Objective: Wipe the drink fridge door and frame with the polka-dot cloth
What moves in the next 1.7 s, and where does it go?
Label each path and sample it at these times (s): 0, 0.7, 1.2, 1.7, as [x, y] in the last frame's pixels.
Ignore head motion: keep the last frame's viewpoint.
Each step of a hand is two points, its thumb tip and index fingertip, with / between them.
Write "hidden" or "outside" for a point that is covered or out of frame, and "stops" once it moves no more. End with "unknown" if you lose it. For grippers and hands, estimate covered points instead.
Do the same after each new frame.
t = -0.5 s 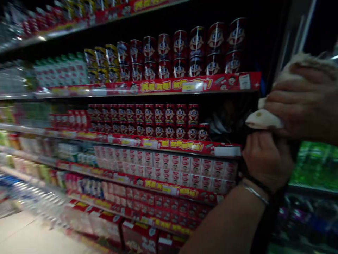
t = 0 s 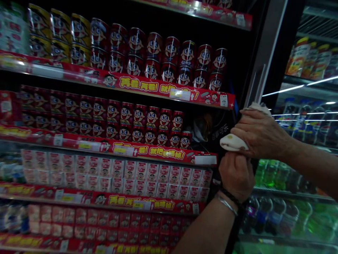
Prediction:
white polka-dot cloth: [244, 131] [245, 103] [245, 95] [233, 132]
left hand: [247, 158]/[247, 157] [244, 158]/[241, 165] [244, 156]/[241, 164] [240, 155]/[235, 157]
right hand: [230, 142]/[235, 137] [238, 110]/[251, 107] [234, 110]/[254, 107] [222, 146]/[230, 137]

